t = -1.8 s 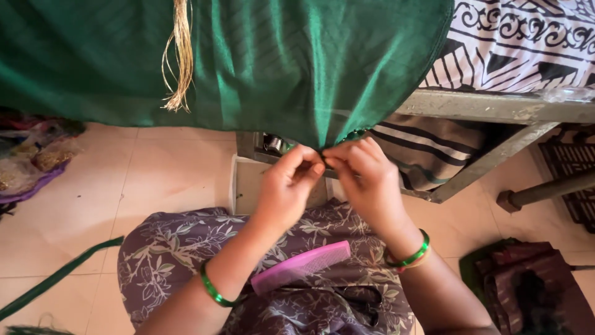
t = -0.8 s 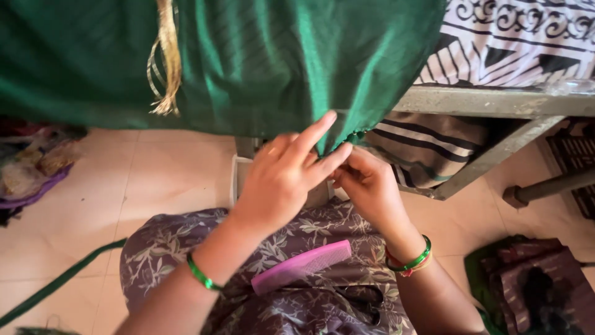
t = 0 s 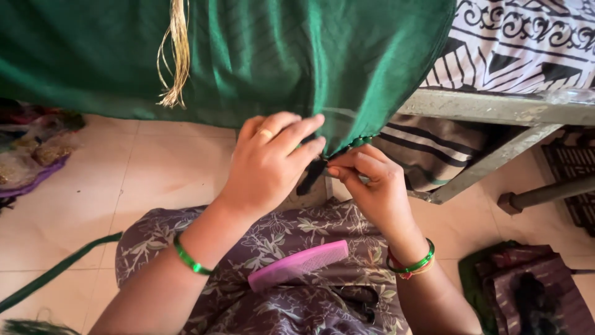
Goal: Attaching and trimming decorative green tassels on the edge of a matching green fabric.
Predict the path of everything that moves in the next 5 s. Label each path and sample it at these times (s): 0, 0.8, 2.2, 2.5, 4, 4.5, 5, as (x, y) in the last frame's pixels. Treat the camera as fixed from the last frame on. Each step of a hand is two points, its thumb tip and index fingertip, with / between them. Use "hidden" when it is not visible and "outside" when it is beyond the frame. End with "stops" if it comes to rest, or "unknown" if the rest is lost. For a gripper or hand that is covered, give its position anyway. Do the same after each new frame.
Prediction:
black-handled scissors: (351, 299) (351, 299) (351, 299) (351, 299) hidden (361, 220) (387, 220)
green thread bundle with needle: (311, 176) (306, 184) (302, 189) (316, 188) (298, 166) (293, 174) (301, 164)
green satin fabric: (270, 65) (256, 65) (254, 60) (258, 62) (241, 75) (239, 69) (251, 63)
left hand: (311, 154)/(320, 142) (313, 164)/(309, 167) (319, 166)/(318, 164) (313, 162)/(306, 163) (297, 160)/(293, 162) (291, 163)/(289, 164) (304, 137)/(300, 131)
right hand: (334, 171)/(333, 164) (338, 169)/(332, 161) (328, 173)/(328, 160) (344, 167)/(346, 169) unknown

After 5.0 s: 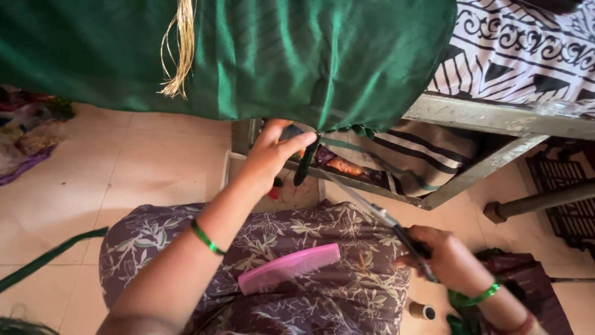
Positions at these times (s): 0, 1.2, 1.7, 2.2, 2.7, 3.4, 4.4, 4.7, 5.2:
black-handled scissors: (389, 223) (363, 173) (343, 285) (347, 290) stops
green thread bundle with needle: (305, 165) (293, 161) (246, 243) (257, 260) (374, 200) (368, 198) (358, 192) (429, 212) (387, 252)
green satin fabric: (271, 61) (259, 73) (259, 73) (259, 73) (302, 89) (286, 77) (282, 75) (284, 78) (276, 81)
left hand: (310, 138)/(306, 132) (313, 155)/(319, 156) (250, 254)/(257, 261) (236, 264)/(245, 268) (337, 157)/(341, 149) (326, 141)/(327, 164) (328, 148)/(334, 154) (312, 141)/(335, 148) (344, 151)/(347, 158)
right hand: (394, 264)/(407, 251) (382, 215)/(406, 200) (374, 308)/(368, 287) (291, 235)/(281, 233) (367, 192)/(366, 185) (354, 189)/(352, 180) (382, 187)/(400, 162) (457, 200)/(459, 197) (358, 271)/(352, 260)

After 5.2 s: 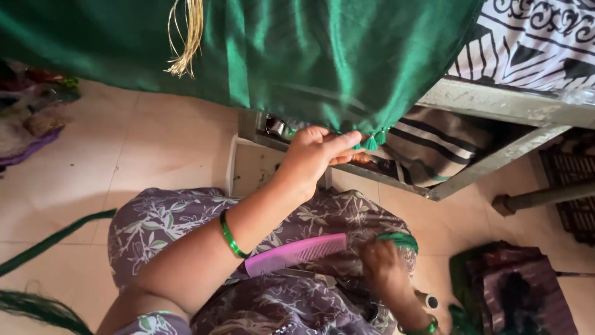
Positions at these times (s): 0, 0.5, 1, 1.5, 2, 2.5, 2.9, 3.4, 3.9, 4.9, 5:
black-handled scissors: (335, 282) (367, 293) (435, 251) (444, 194) (450, 185) (382, 266) (364, 299) stops
green thread bundle with needle: (398, 242) (399, 242) (399, 242) (399, 242) (399, 242) (399, 242) (417, 244) (399, 232) (339, 173) (330, 174) (330, 175)
left hand: (355, 135)/(358, 143) (369, 138)/(370, 143) (344, 121)/(346, 132) (356, 142)/(353, 142) (356, 145)/(353, 144) (337, 111)/(332, 130) (339, 118)/(344, 137) (336, 159)/(334, 152) (326, 151)/(324, 155) (333, 154)/(329, 169) (334, 153)/(330, 170)
right hand: (366, 261)/(360, 249) (379, 321)/(375, 300) (436, 275)/(439, 267) (460, 230)/(471, 212) (471, 230)/(486, 204) (407, 294)/(401, 271) (380, 254)/(376, 242) (386, 226)/(387, 223) (335, 159)/(335, 161) (342, 157)/(342, 156) (342, 157)/(342, 155)

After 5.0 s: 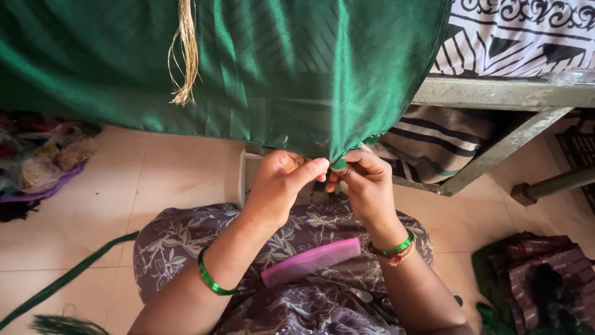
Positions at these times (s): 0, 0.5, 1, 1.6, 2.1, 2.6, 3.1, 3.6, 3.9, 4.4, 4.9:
green thread bundle with needle: (324, 184) (314, 186) (316, 184) (316, 189) (315, 182) (316, 172) (311, 175) (312, 180) (307, 189) (361, 123) (386, 180)
green satin fabric: (268, 73) (272, 70) (264, 65) (268, 69) (269, 68) (268, 65) (258, 64) (257, 75) (267, 75) (265, 74) (263, 83)
left hand: (323, 164)/(322, 180) (319, 152)/(323, 177) (331, 135)/(336, 147) (336, 140)/(337, 132) (315, 142)/(324, 172) (328, 161)/(323, 177) (316, 151)/(323, 172) (308, 159)/(320, 174) (314, 153)/(327, 165) (308, 154)/(318, 160) (317, 175)/(313, 173)
right hand: (335, 166)/(335, 164) (324, 173)/(322, 171) (331, 165)/(326, 164) (343, 172)/(326, 163) (328, 166)/(344, 156) (351, 147)/(355, 138) (339, 154)/(340, 153) (357, 135)/(360, 137) (354, 135)/(362, 136) (479, 40)/(474, 63) (569, 186)/(552, 191)

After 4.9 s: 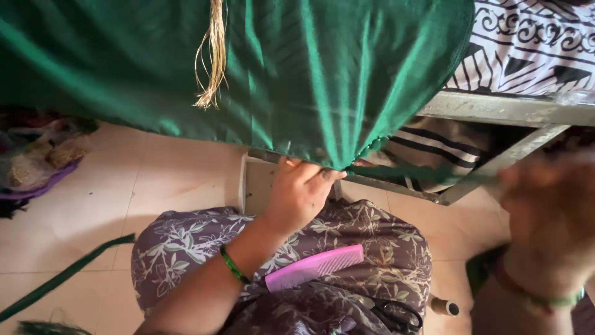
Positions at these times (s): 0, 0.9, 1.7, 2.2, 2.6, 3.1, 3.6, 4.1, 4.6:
pink plastic comb: (314, 267) (314, 267) (337, 258) (403, 183) (391, 215) (385, 213) (330, 274) (328, 286) (328, 286)
green thread bundle with needle: (409, 173) (331, 163) (333, 178) (328, 194) (332, 187) (328, 187) (330, 183) (322, 205) (338, 191)
green satin fabric: (284, 74) (289, 69) (301, 84) (305, 79) (299, 75) (298, 77) (304, 72) (286, 66) (302, 64)
left hand: (337, 168)/(332, 167) (320, 160)/(317, 157) (347, 154)/(347, 163) (347, 161)/(346, 171) (344, 161)/(343, 167) (342, 161)/(340, 166) (341, 159)/(343, 166) (327, 178)/(328, 177) (341, 157)/(344, 160)
right hand: (585, 182)/(568, 186) (342, 158)/(332, 161) (349, 255)/(345, 251) (403, 190)/(392, 174) (389, 200)/(383, 196) (386, 199)/(382, 196) (345, 278)/(342, 268) (338, 156)/(324, 162) (348, 172)/(356, 164)

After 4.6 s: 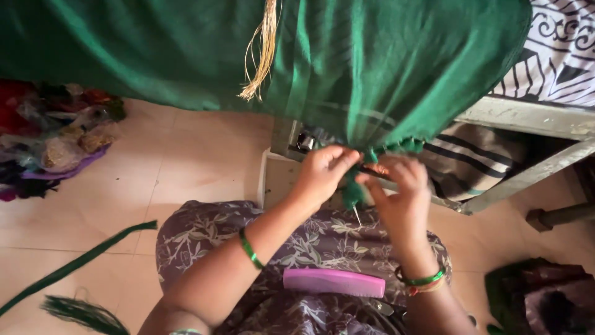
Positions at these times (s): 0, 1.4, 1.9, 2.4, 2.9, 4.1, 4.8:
green thread bundle with needle: (351, 189) (337, 179) (355, 188) (339, 187) (332, 161) (328, 160) (317, 162)
left hand: (357, 155)/(360, 159) (339, 148)/(345, 148) (356, 156)/(362, 157) (360, 165)/(353, 168) (349, 155)/(352, 151) (340, 161)/(338, 153) (340, 163)/(336, 157)
right hand: (362, 169)/(371, 162) (562, 209)/(564, 212) (370, 209)/(365, 171) (388, 176)/(384, 170) (351, 136)/(346, 132) (348, 148)/(341, 136) (373, 166)/(350, 156)

